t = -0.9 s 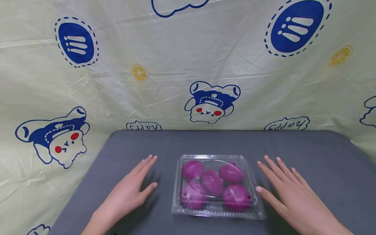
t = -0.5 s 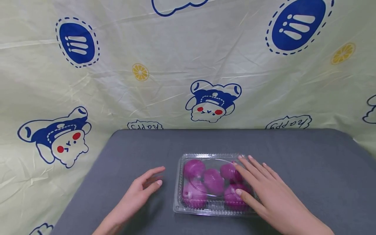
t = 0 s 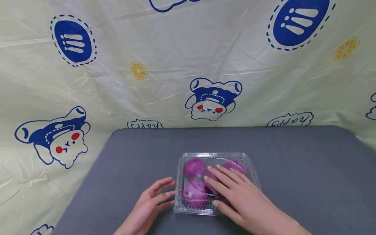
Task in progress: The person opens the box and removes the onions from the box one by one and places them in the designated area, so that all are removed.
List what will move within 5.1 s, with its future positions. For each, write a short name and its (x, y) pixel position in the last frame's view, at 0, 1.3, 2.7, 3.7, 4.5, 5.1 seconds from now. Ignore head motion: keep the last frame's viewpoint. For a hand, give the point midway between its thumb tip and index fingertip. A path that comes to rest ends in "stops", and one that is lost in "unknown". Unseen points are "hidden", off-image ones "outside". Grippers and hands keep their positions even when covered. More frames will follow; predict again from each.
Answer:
left hand: (178, 182) (182, 191) stops
right hand: (214, 190) (181, 200) (185, 203) (181, 199) (184, 194) (212, 194)

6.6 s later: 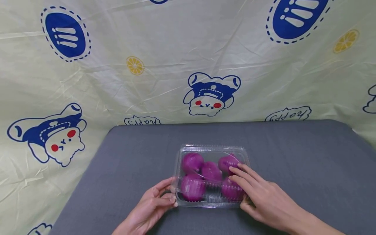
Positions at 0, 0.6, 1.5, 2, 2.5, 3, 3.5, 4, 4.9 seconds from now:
left hand: (183, 186) (183, 187) (190, 184) (191, 184) unknown
right hand: (240, 185) (244, 187) (253, 172) (259, 156) (258, 121) (251, 110) (247, 120) (245, 126) (247, 134)

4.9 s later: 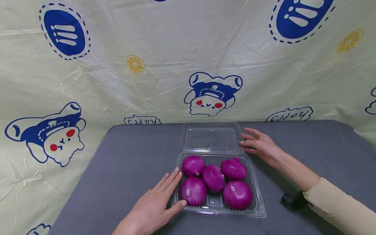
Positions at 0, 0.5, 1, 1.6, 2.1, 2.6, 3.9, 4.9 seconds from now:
red onion: (233, 169) (233, 169) (233, 169) (233, 169) (233, 170) (233, 169) (235, 167) (246, 161)
right hand: (248, 134) (255, 140) (256, 156) (242, 169) (233, 169) (233, 168) (234, 166) (245, 160)

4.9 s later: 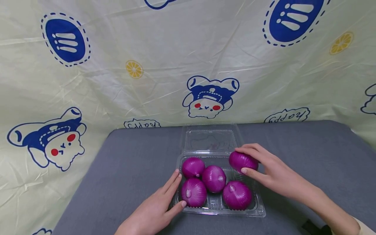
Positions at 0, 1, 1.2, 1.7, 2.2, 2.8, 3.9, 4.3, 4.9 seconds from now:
red onion: (243, 161) (266, 162) (270, 163) (279, 165) (280, 167) stops
right hand: (243, 161) (266, 161) (269, 162) (279, 164) (278, 165) (279, 165) (246, 188) (239, 192) (236, 191)

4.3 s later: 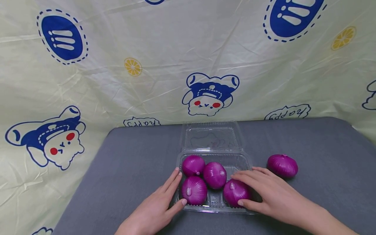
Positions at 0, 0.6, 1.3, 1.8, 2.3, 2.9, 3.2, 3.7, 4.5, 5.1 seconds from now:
large red onion: (237, 193) (236, 193) (241, 177) (248, 172) (261, 172) (286, 172) (299, 169) (318, 169) (312, 163) (308, 164)
right hand: (239, 190) (236, 189) (241, 177) (247, 175) (259, 173) (279, 172) (291, 165) (311, 165) (305, 161) (301, 162)

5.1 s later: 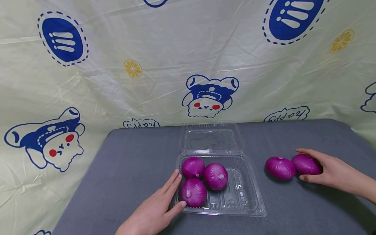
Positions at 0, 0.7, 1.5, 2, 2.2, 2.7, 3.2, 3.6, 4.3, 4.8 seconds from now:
red onion: (216, 177) (216, 177) (216, 177) (216, 177) (216, 177) (216, 177) (216, 176) (216, 177) (217, 172) (220, 168)
right hand: (301, 163) (290, 163) (257, 169) (244, 177) (239, 179) (227, 177) (218, 177) (218, 178) (218, 173) (221, 169)

